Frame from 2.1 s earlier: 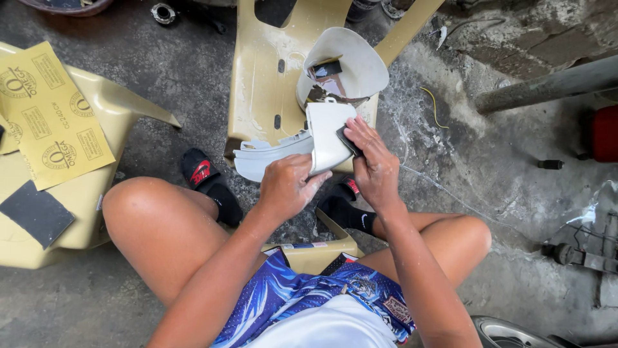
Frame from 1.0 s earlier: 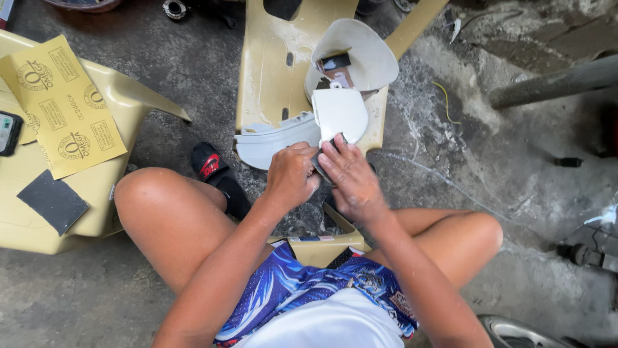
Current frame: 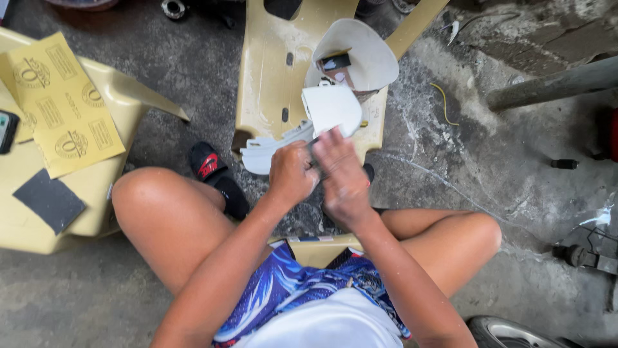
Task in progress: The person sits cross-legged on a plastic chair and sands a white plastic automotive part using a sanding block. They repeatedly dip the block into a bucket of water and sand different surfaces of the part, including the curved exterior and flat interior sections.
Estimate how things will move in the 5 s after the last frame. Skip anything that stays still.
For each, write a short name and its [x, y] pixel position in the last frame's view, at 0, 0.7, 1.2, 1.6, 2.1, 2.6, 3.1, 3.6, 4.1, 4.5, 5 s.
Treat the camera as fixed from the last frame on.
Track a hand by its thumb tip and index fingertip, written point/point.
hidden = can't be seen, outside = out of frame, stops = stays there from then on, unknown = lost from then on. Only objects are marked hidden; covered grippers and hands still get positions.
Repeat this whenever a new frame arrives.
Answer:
white curved plastic automotive part: [321, 121] [318, 115] [311, 121] [315, 126] [315, 124] [316, 127] [316, 124] [318, 126] [317, 126] [325, 132] [320, 135]
folded olive-and-black sandpaper pad: [319, 152] [336, 129] [329, 136] [341, 122] [333, 142] [334, 138] [336, 129] [332, 140] [339, 152] [407, 113] [343, 134]
left hand: [319, 162]/[312, 159] [329, 154]/[329, 140] [328, 166]/[329, 153] [331, 166]/[326, 160] [329, 168]/[325, 162] [331, 168]/[326, 164] [331, 167]/[326, 161] [331, 174]/[325, 169] [331, 174]/[329, 164] [335, 172]/[327, 168] [332, 178]/[329, 170]
right hand: [346, 156]/[331, 129] [347, 150]/[336, 117] [345, 160]/[327, 131] [351, 156]/[333, 126] [352, 159]/[331, 129] [353, 155]/[336, 124] [349, 160]/[333, 130] [352, 154]/[339, 129] [348, 153]/[335, 130] [404, 127]/[407, 108] [348, 151]/[336, 131]

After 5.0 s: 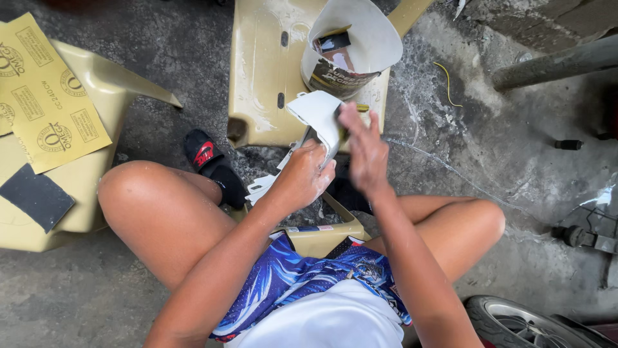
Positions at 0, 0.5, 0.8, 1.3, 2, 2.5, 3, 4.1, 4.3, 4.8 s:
folded olive-and-black sandpaper pad: [343, 120] [387, 108] [359, 138] [357, 132] [349, 137] hidden hidden hidden [327, 158] [360, 131]
left hand: [332, 166]/[329, 158] [338, 160]/[327, 158] [333, 162]/[327, 158] [339, 173]/[331, 171] [339, 168]/[333, 163] [336, 170]/[326, 166] [334, 169]/[323, 167] [335, 165]/[323, 166] [330, 166]/[331, 153] [334, 164]/[321, 166]
right hand: [348, 138]/[336, 117] [382, 111]/[398, 108] [360, 140]/[368, 134] [360, 145]/[356, 112] [349, 155]/[339, 122] [356, 151]/[344, 116] [357, 154]/[336, 116] [357, 156]/[342, 118] [350, 151]/[334, 117] [363, 150]/[349, 108]

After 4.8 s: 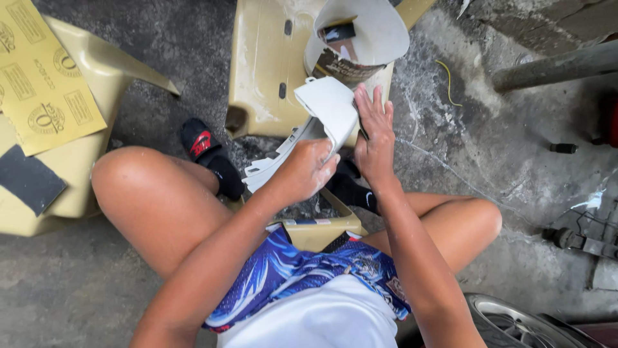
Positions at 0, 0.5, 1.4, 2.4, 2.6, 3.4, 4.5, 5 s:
white curved plastic automotive part: [321, 116] [314, 111] [316, 103] [316, 104] [327, 111] [325, 109] [337, 104] [326, 143]
folded olive-and-black sandpaper pad: [361, 126] [325, 150] [332, 132] [331, 130] hidden hidden [444, 104] [381, 151]
left hand: [334, 158]/[320, 160] [329, 162]/[333, 153] [331, 161]/[338, 142] [329, 162]/[335, 148] [331, 166]/[346, 140] [335, 163]/[349, 135] [327, 170]/[333, 126] [320, 144]/[335, 132]
right hand: [364, 145]/[351, 101] [349, 152]/[333, 115] [348, 140]/[328, 106] [352, 147]/[335, 108] [359, 136]/[341, 97] [363, 139]/[340, 100] [435, 115]/[472, 83] [385, 138]/[420, 110]

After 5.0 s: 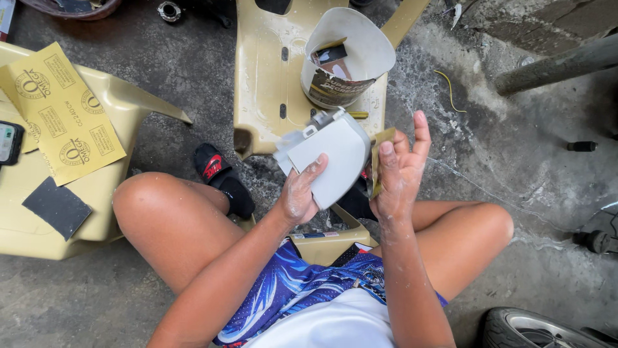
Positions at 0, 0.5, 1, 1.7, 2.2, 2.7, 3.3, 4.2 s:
white curved plastic automotive part: [328, 157] [299, 141] [282, 141] [282, 142] [289, 136] [294, 134] [297, 140] [298, 143]
folded olive-and-black sandpaper pad: [380, 159] [346, 173] [342, 165] [341, 148] [343, 161] [360, 135] [362, 116] [360, 114]
left hand: [321, 157]/[336, 146] [307, 150]/[316, 130] [290, 157]/[302, 140] [280, 158]/[299, 132] [286, 151]/[308, 127] [307, 157]/[322, 132] [305, 158]/[327, 135] [303, 150]/[322, 124]
right hand: [383, 147]/[416, 118] [341, 167]/[367, 148] [343, 138]/[366, 118] [340, 130]/[352, 113] [343, 132]/[359, 117] [368, 116]/[380, 94] [382, 93]/[385, 69] [375, 81]/[382, 55]

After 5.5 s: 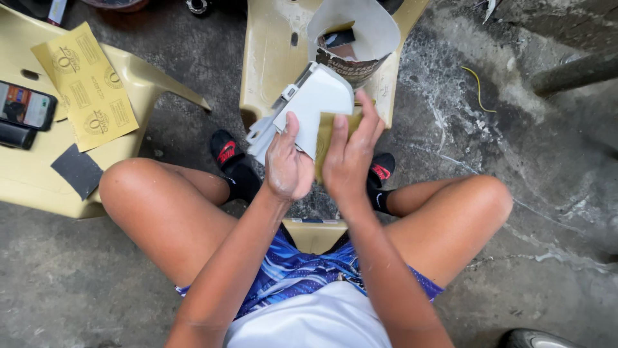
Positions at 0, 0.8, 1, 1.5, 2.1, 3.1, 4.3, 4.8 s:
white curved plastic automotive part: [307, 106] [306, 124] [307, 113] [314, 109] [319, 142] [293, 130] [315, 131] [303, 130]
folded olive-and-black sandpaper pad: [335, 140] [357, 101] [337, 138] [338, 142] [352, 78] [359, 128] [372, 131] [393, 127]
left hand: [286, 113]/[316, 95] [298, 117]/[332, 101] [294, 108]/[326, 93] [289, 109]/[325, 93] [287, 133]/[326, 119] [302, 123]/[331, 102] [295, 110]/[334, 92] [292, 116]/[324, 93]
right hand: [340, 118]/[360, 96] [362, 78]/[385, 57] [342, 110]/[366, 90] [339, 109]/[369, 86] [362, 30]/[385, 14] [353, 121]/[391, 91] [387, 121]/[392, 89] [392, 127]/[397, 105]

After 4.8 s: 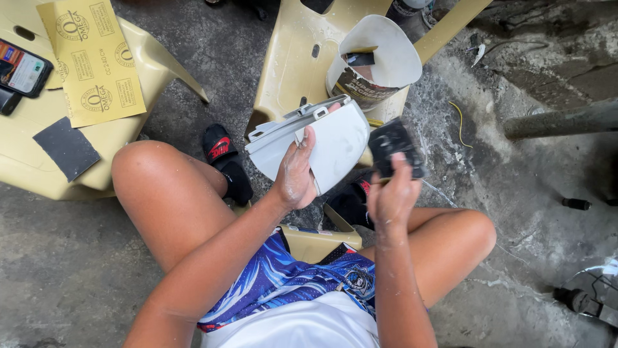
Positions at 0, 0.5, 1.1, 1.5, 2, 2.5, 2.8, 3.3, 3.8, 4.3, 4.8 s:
white curved plastic automotive part: [314, 140] [281, 135] [294, 131] [293, 128] [293, 128] [295, 128] [299, 130] [323, 170] [332, 170] [322, 156] [298, 136]
folded olive-and-black sandpaper pad: [395, 150] [319, 164] [324, 154] [314, 164] [315, 161] [321, 153] [308, 156] [334, 151] [365, 146] [350, 159] [319, 137]
left hand: [308, 125]/[338, 108] [293, 114]/[323, 98] [290, 119]/[329, 113] [284, 113]/[318, 103] [288, 124]/[321, 116] [290, 122]/[328, 112] [280, 114]/[330, 120] [285, 120]/[339, 128] [313, 127]/[348, 142] [299, 131]/[336, 132] [286, 129]/[325, 127]
right hand: [395, 150]/[400, 130] [306, 178]/[319, 139] [315, 163]/[312, 131] [306, 176]/[304, 142] [309, 169]/[309, 135] [314, 152]/[313, 116] [306, 173]/[297, 131] [331, 162]/[321, 129] [367, 151]/[359, 124] [335, 159]/[350, 128] [317, 154]/[327, 117]

